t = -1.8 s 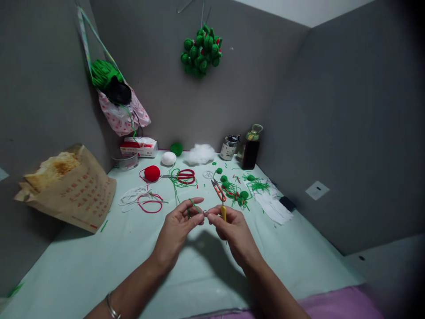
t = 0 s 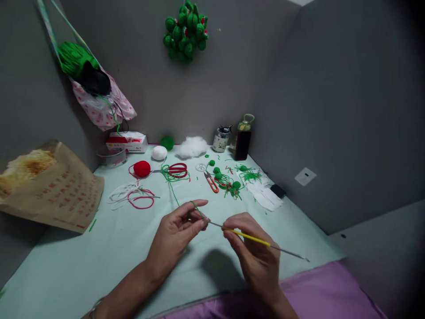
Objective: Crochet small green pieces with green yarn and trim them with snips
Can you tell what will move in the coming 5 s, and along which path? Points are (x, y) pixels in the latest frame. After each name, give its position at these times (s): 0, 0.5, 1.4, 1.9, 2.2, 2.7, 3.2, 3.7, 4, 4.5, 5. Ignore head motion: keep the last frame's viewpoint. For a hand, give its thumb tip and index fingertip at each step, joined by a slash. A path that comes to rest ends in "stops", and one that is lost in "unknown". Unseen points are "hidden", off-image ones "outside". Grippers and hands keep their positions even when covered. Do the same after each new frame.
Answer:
yellow-handled crochet hook: (254, 238) (247, 248) (242, 232) (249, 232) (256, 238) (256, 238) (260, 250) (269, 236) (260, 252) (259, 226) (274, 272)
small green crochet piece with its yarn: (203, 216) (207, 221) (208, 229) (212, 230) (216, 227) (216, 229) (217, 226) (212, 226) (216, 228) (218, 232) (217, 233)
left hand: (209, 219)/(209, 203) (214, 227)/(215, 203) (212, 231)/(217, 214) (215, 236)/(222, 213) (222, 240)/(224, 212) (224, 243)/(223, 220) (222, 224)/(220, 209) (218, 228)/(219, 215) (226, 234)/(218, 205) (220, 230)/(217, 208) (217, 231)/(213, 212)
right hand: (226, 230)/(222, 229) (222, 236)/(215, 233) (222, 230)/(211, 238) (225, 230)/(215, 229) (230, 230)/(219, 229) (230, 230)/(222, 228) (231, 237)/(221, 231) (245, 231)/(235, 229) (231, 236)/(221, 233) (243, 225)/(233, 228) (243, 253)/(227, 247)

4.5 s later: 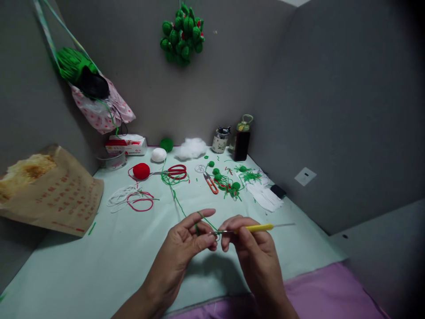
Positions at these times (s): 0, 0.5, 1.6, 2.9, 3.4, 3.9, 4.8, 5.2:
yellow-handled crochet hook: (256, 228) (271, 274) (271, 240) (266, 279) (234, 284) (262, 242) (233, 283) (265, 240)
small green crochet piece with its yarn: (216, 234) (215, 235) (212, 232) (215, 237) (216, 233) (220, 241) (217, 232) (220, 242)
left hand: (217, 232)/(215, 210) (214, 233)/(211, 213) (211, 229)/(213, 214) (217, 237)/(212, 214) (217, 234)/(215, 211) (221, 241)/(220, 217) (220, 236)/(214, 210) (220, 240)/(219, 217)
right hand: (240, 227)/(230, 230) (240, 255)/(224, 249) (247, 233)/(235, 233) (229, 256)/(214, 245) (220, 250)/(209, 239) (233, 236)/(222, 238) (221, 254)/(209, 241) (239, 237)/(228, 240)

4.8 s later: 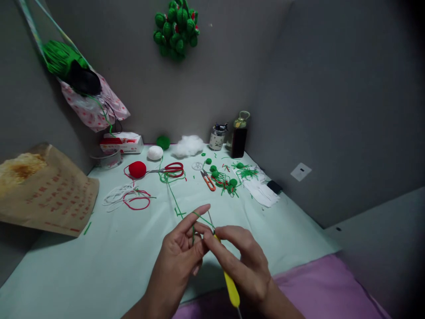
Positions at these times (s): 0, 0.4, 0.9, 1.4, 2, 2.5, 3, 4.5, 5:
yellow-handled crochet hook: (228, 279) (260, 236) (228, 288) (241, 278) (264, 223) (273, 229) (231, 279) (278, 249) (277, 232)
small green crochet piece with its yarn: (212, 229) (216, 239) (213, 236) (216, 232) (219, 238) (218, 236) (213, 229) (213, 236) (213, 235)
left hand: (216, 233)/(211, 207) (216, 237)/(216, 214) (215, 230)/(216, 211) (216, 232)/(215, 208) (217, 229)/(219, 214) (217, 231)/(215, 212) (216, 228)/(210, 204) (214, 232)/(214, 213) (211, 232)/(216, 214)
right hand: (217, 250)/(205, 238) (234, 233)/(224, 237) (221, 259)/(204, 248) (223, 249)/(213, 239) (247, 226)/(235, 231) (249, 232)/(233, 234) (221, 246)/(207, 235) (247, 242)/(232, 240) (251, 231)/(240, 231)

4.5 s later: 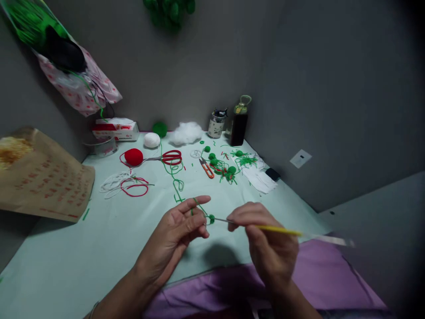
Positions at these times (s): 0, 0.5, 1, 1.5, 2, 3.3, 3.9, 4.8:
yellow-handled crochet hook: (276, 229) (276, 214) (267, 212) (265, 214) (268, 208) (260, 272) (236, 271) (257, 227)
right hand: (245, 223)/(230, 222) (250, 213)/(238, 213) (244, 215)/(229, 215) (238, 215)/(226, 217) (249, 209)/(238, 212) (223, 238)/(211, 230) (218, 235)/(208, 225) (226, 223)/(215, 221)

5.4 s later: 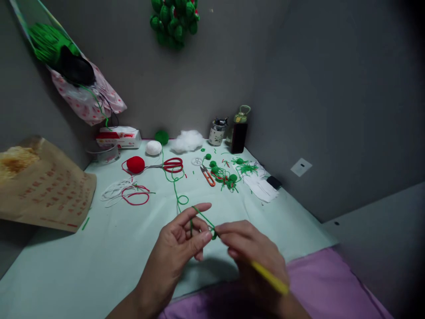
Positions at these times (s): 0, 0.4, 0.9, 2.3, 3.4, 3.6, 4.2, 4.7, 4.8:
yellow-handled crochet hook: (267, 275) (261, 233) (263, 217) (248, 278) (275, 232) (275, 228) (270, 226) (284, 273) (237, 296)
small green crochet piece with its yarn: (214, 233) (219, 238) (211, 234) (209, 227) (212, 240) (211, 241) (223, 243) (219, 240) (218, 238)
left hand: (215, 229)/(211, 206) (219, 231)/(213, 202) (210, 227)/(213, 210) (216, 229)/(217, 207) (215, 234)/(218, 212) (215, 235)/(218, 215) (221, 239)/(220, 211) (219, 232)/(216, 209) (221, 232)/(217, 208)
right hand: (225, 248)/(214, 240) (237, 232)/(224, 231) (249, 217)/(240, 220) (223, 245)/(212, 237) (251, 230)/(240, 232) (254, 229)/(244, 232) (249, 229)/(238, 232) (237, 249)/(221, 244) (224, 260)/(208, 255)

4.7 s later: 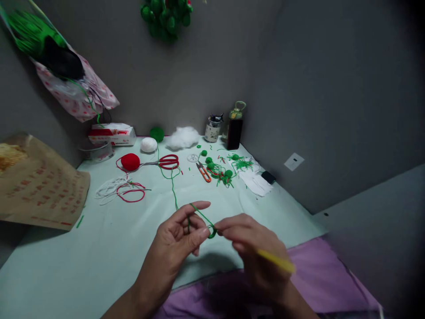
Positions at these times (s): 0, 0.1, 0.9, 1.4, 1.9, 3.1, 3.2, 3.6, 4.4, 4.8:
yellow-handled crochet hook: (272, 259) (228, 282) (259, 212) (272, 249) (240, 262) (270, 234) (261, 212) (269, 224) (232, 276) (229, 272)
small green crochet piece with its yarn: (212, 231) (212, 229) (208, 230) (214, 231) (208, 222) (208, 227) (213, 233) (206, 226) (208, 224) (210, 222)
left hand: (212, 224)/(210, 203) (214, 224)/(211, 201) (209, 224)/(214, 205) (214, 222)/(213, 202) (213, 224)/(207, 194) (210, 223)/(213, 204) (211, 225)/(210, 199) (208, 224)/(214, 205) (210, 221)/(214, 201) (214, 223)/(213, 198)
right hand: (229, 239)/(214, 235) (218, 250)/(201, 245) (244, 215)/(234, 219) (230, 235)/(218, 230) (219, 237)/(206, 228) (238, 226)/(225, 223) (240, 217)/(228, 222) (238, 219)/(229, 217) (219, 248)/(204, 241) (218, 239)/(207, 231)

